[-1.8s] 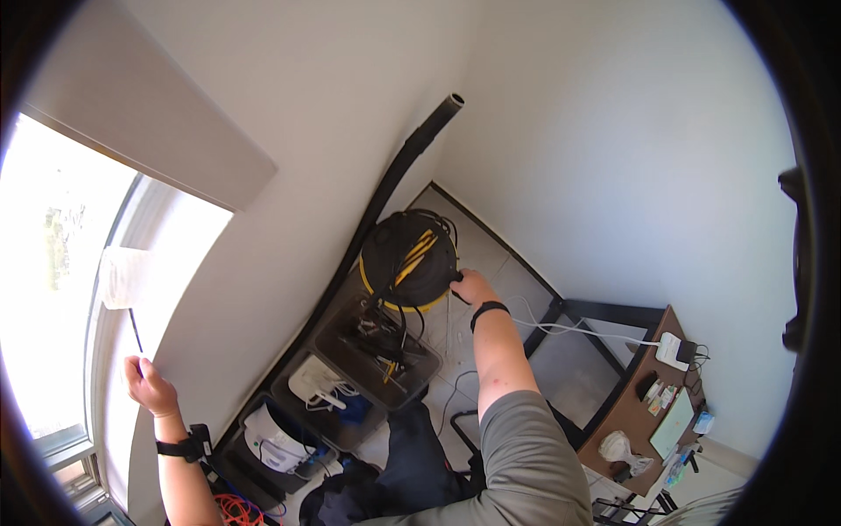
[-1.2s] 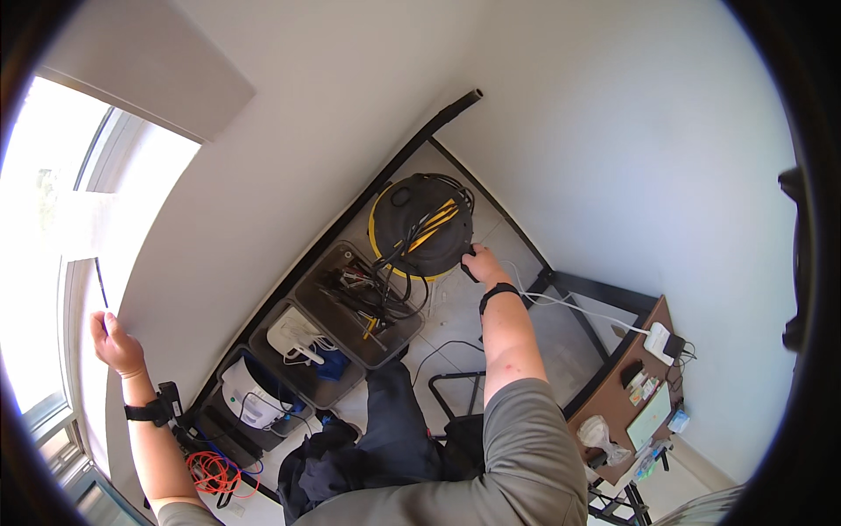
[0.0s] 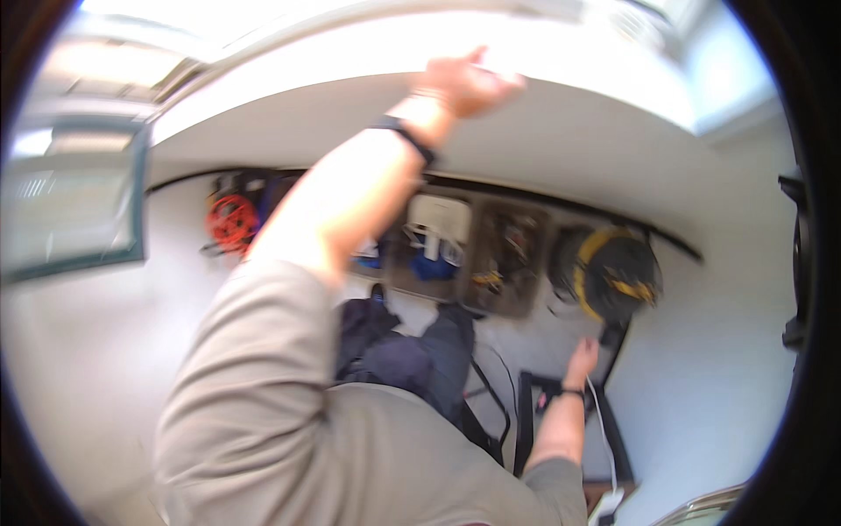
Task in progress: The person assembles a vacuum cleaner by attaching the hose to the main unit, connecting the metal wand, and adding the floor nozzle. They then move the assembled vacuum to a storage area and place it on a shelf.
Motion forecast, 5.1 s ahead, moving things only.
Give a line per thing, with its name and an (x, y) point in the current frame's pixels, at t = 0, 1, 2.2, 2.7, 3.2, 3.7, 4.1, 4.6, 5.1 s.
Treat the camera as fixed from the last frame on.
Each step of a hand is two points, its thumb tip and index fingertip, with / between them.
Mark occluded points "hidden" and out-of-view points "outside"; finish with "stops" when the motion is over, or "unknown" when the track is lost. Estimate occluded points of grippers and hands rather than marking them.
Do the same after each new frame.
left hand: (511, 78)/(488, 63) (239, 275)/(240, 273) (178, 241)/(182, 244) (208, 264)/(209, 262) (208, 314)/(208, 310) (146, 472)/(158, 470) (168, 511)/(159, 500) (166, 503)/(159, 494) (282, 476)/(289, 477)
right hand: (584, 339)/(586, 338) (402, 324)/(411, 326) (269, 294)/(274, 297) (242, 356)/(248, 358) (240, 393)/(245, 394) (227, 401)/(228, 398) (221, 414)/(222, 411) (217, 388)/(217, 383) (217, 421)/(218, 417)

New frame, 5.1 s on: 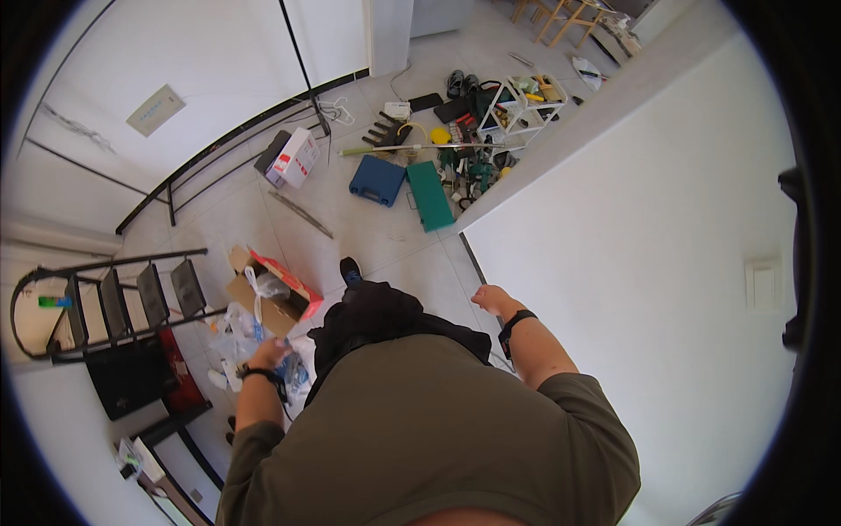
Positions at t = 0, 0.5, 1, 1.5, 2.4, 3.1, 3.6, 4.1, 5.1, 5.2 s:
left hand: (290, 348)/(285, 349) (285, 210)/(283, 207) (290, 144)/(285, 145) (377, 52)/(374, 54) (440, 16)/(438, 20) outside/(465, 1) (490, 4)/(490, 8) outside/(488, 0) (571, 11)/(565, 10) (570, 8)/(564, 8)
right hand: (475, 300)/(478, 304) (453, 249)/(457, 257) (452, 185)/(456, 193) (476, 127)/(474, 131) (487, 31)/(489, 38) (494, 55)/(495, 65) (530, 32)/(532, 38) (558, 42)/(554, 45) (623, 44)/(618, 42) (626, 43)/(621, 42)

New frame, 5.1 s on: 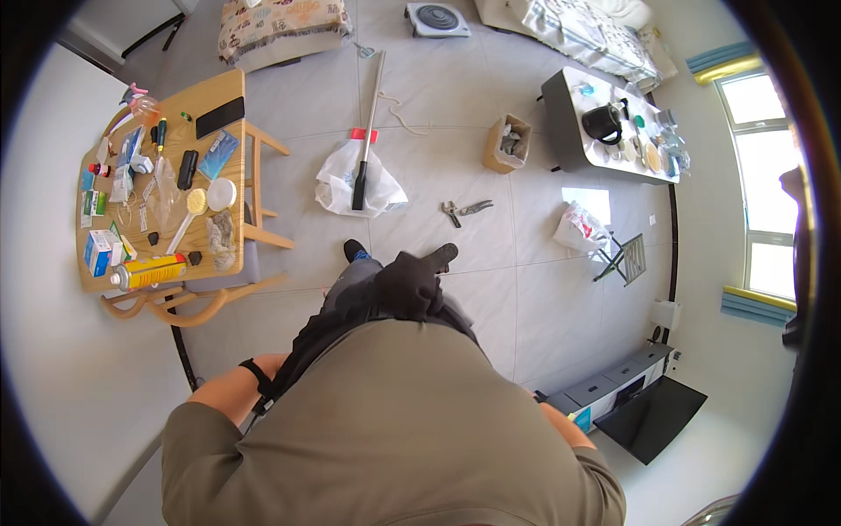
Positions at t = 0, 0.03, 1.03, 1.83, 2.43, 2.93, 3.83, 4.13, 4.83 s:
metal vacuum wand: (373, 107) (373, 107) (373, 107) (376, 112) (387, 107) (354, 96) (368, 347) (377, 427) (381, 524)
black crevice nozzle: (360, 187) (360, 187) (360, 187) (364, 190) (348, 215) (276, 319) outside outside outside
left hand: (312, 378)/(306, 380) (306, 379)/(300, 381) (376, 240)/(374, 246) (384, 259)/(373, 261) (384, 229)/(371, 234) (280, 268)/(280, 254) (404, 520)/(408, 514) outside outside
right hand: (488, 403)/(476, 404) (491, 398)/(479, 399) (470, 117)/(468, 117) (370, 161)/(371, 161) (379, 165)/(371, 165) (358, 176)/(337, 176) (348, 163)/(338, 163) (330, 254)/(315, 255) (286, 377)/(277, 376)

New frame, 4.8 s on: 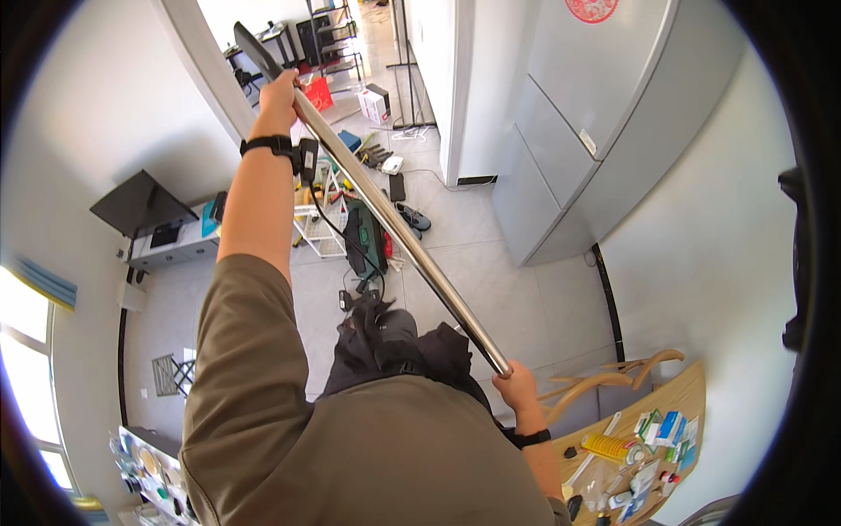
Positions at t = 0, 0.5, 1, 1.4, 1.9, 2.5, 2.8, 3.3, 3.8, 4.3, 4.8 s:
metal vacuum wand: (407, 241) (410, 152) (399, 108) (415, 104) (409, 88) (368, 79) (345, 61) (293, 42) (284, 48) (274, 58) (242, 64)
black crevice nozzle: (261, 57) (304, 58) (312, 49) (338, 42) (349, 52) (312, 67) (291, 49) (256, 32) (250, 45) (245, 66) (217, 80)
left hand: (295, 70)/(297, 80) (328, 74)/(328, 77) (333, 64)/(333, 67) (352, 73)/(348, 78) (354, 102)/(352, 109) (321, 91)/(322, 97) (307, 82)/(307, 87) (284, 87)/(283, 92) (286, 65)/(284, 70) (266, 76)/(266, 80) (235, 94)/(235, 98)
right hand: (496, 378)/(505, 375) (515, 297)/(522, 295) (504, 227)/(510, 224) (485, 150)/(490, 150) (466, 122)/(470, 123) (413, 83)/(418, 85) (387, 68)/(391, 70) (335, 63)/(338, 64) (318, 59)/(319, 59) (306, 62)/(308, 62) (270, 64)/(271, 63)

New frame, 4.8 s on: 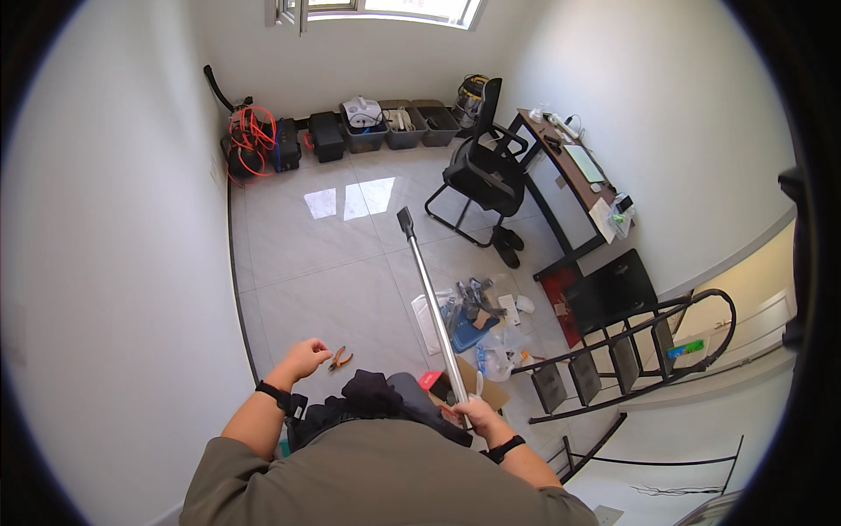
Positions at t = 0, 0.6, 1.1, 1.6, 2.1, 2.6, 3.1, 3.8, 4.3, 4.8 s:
metal vacuum wand: (440, 329) (418, 180) (362, 150) (306, 87) (319, 68) (332, 78) (352, 90) (431, 65) (464, 61) (483, 51)
black crevice nozzle: (406, 222) (378, 98) (263, 85) (215, 35) (262, 15) (249, 9) (208, 99) (295, 128) (350, 96) (354, 95)
left hand: (332, 355)/(327, 354) (311, 200)/(300, 200) (273, 92)/(275, 101) (229, 34)/(229, 36) (289, 28)/(282, 29) (258, 14)/(260, 19) (234, 107)/(231, 112) (296, 141)/(291, 143) (347, 101)/(341, 102) (353, 100)/(347, 102)
right hand: (453, 408)/(455, 411) (453, 255)/(453, 256) (468, 226)/(471, 222) (405, 156)/(408, 153) (320, 102)/(319, 104) (325, 80)/(326, 78) (351, 93)/(347, 91) (424, 65)/(427, 65) (466, 57)/(465, 60) (500, 45)/(500, 47)

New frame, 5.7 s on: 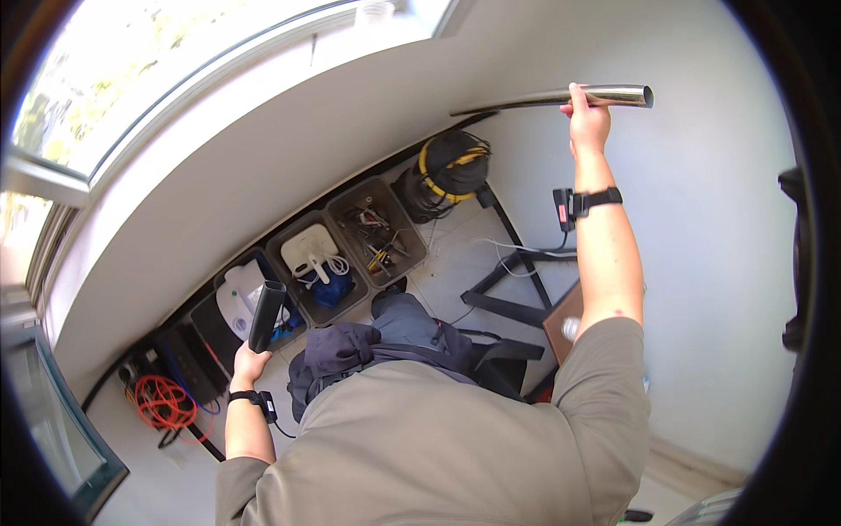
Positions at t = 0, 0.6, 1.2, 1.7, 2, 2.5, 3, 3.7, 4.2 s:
metal vacuum wand: (559, 97) (332, 176) (313, 191) (302, 209) (301, 208) (297, 212) hidden hidden hidden
black crevice nozzle: (265, 317) (267, 358) (286, 414) (295, 422) (305, 426) (305, 426) (300, 422) (275, 402) (252, 423)
left hand: (269, 355)/(262, 346) (280, 392)/(271, 388) (302, 436)/(299, 438) (311, 441)/(307, 444) (320, 444)/(316, 446) (321, 443)/(317, 446) (317, 438)/(315, 442) (294, 426)/(292, 427) (282, 441)/(270, 443)
right hand: (574, 85)/(573, 89) (319, 192)/(317, 181) (283, 213)/(283, 210) (280, 226)/(279, 222) (280, 227)/(280, 221) (279, 228)/(278, 222) (285, 236)/(283, 228) (342, 283)/(345, 275) (354, 301)/(358, 296)

